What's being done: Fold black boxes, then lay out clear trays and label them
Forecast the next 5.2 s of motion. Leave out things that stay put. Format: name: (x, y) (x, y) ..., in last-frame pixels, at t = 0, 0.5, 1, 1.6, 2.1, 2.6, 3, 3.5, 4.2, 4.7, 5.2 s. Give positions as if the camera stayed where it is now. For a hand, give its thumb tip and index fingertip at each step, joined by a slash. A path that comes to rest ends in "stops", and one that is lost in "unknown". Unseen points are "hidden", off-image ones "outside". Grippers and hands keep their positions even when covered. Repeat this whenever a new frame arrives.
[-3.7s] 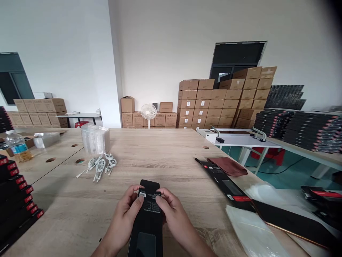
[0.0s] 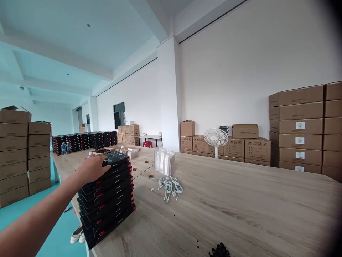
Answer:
black retail box with red stripe: (107, 161) (108, 162) (129, 162) (129, 162) (129, 162) (129, 162) (129, 162) (129, 162) (129, 162) (129, 162) hidden
black retail box with red stripe: outside outside outside (283, 256) (194, 205) (204, 207) (211, 208) (217, 208) (227, 216) (218, 216) (286, 252)
left hand: (111, 164)/(108, 159) (115, 165)/(110, 157) (151, 201)/(153, 183) (227, 256)/outside (209, 228)/(217, 224) (219, 246)/(214, 235) (212, 244)/(211, 236) (228, 250)/(233, 251) outside outside (226, 247)/(225, 241)

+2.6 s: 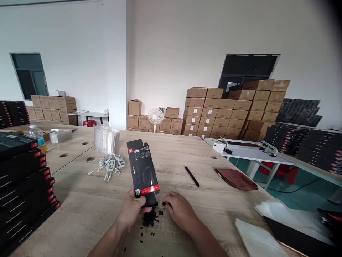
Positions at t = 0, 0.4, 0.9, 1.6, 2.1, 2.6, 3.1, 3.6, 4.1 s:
black retail box with red stripe: (143, 173) (148, 172) (152, 171) (158, 175) (152, 178) (185, 182) (149, 190) (146, 208) (167, 223)
left hand: (150, 196)/(148, 189) (146, 197)/(146, 191) (156, 196)/(159, 195) (158, 200)/(160, 209) (161, 200)/(163, 203) (155, 195)/(155, 190) (146, 187)/(157, 188) (142, 185)/(160, 195) (161, 217)/(170, 230)
right hand: (169, 205)/(162, 205) (171, 205)/(168, 206) (161, 200)/(160, 206) (162, 202)/(157, 202) (166, 189)/(166, 189) (190, 193)/(191, 192) (162, 195)/(161, 198) (168, 190)/(167, 194) (176, 184)/(175, 193)

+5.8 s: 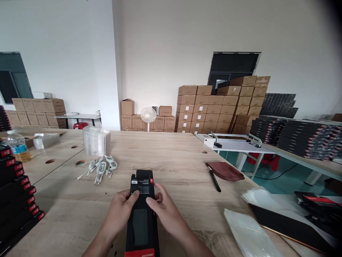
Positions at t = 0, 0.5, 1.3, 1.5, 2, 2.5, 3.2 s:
black retail box with red stripe: (142, 218) (141, 220) (148, 229) (146, 230) (147, 230) (145, 230) (136, 219)
left hand: (141, 190)/(141, 198) (138, 189)/(138, 183) (148, 205)/(151, 204) (148, 205)/(150, 195) (147, 205)/(150, 194) (146, 204)/(149, 196) (136, 191)/(139, 183)
right hand: (148, 198)/(150, 185) (149, 199)/(149, 183) (160, 186)/(160, 196) (156, 192)/(159, 199) (156, 194)/(161, 201) (155, 192)/(159, 204) (155, 192)/(152, 179)

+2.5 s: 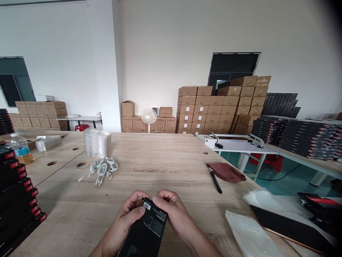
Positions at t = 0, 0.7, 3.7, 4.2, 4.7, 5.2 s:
black retail box with red stripe: (145, 232) (137, 221) hidden hidden hidden hidden
black retail box with red stripe: hidden hidden (80, 229) (65, 226) (50, 222) (18, 224)
left hand: (146, 206)/(149, 198) (137, 193)/(139, 184) unknown
right hand: (155, 194)/(159, 206) (155, 194)/(153, 181) (111, 217)/(99, 216) unknown

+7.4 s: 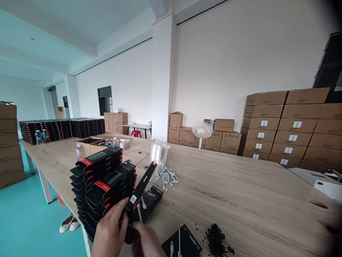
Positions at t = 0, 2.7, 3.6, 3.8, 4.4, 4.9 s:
black retail box with red stripe: (141, 188) (112, 180) stops
black retail box with red stripe: (181, 245) (181, 245) (181, 245) (181, 245) (181, 245) outside
black retail box with red stripe: (151, 200) (163, 193) (172, 190) (178, 187) (136, 256) (127, 226)

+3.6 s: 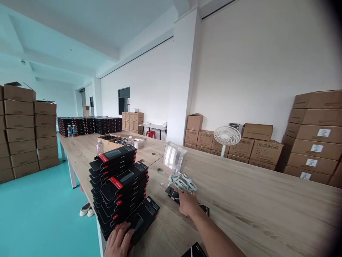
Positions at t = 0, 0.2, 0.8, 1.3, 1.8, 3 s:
black retail box with red stripe: (194, 252) (194, 252) (194, 252) outside (171, 256) (133, 222)
black retail box with red stripe: (187, 201) (195, 200) outside (136, 231) (134, 225) hidden
left hand: (128, 239)/(134, 230) (129, 242)/(131, 225) outside/(128, 235) (120, 252)/(118, 227) (124, 242)/(116, 225) (100, 175)/(86, 155)
right hand: (185, 207)/(178, 193) (186, 199)/(180, 194) outside/(126, 246) outside outside/(170, 241) (140, 236)/(143, 213)

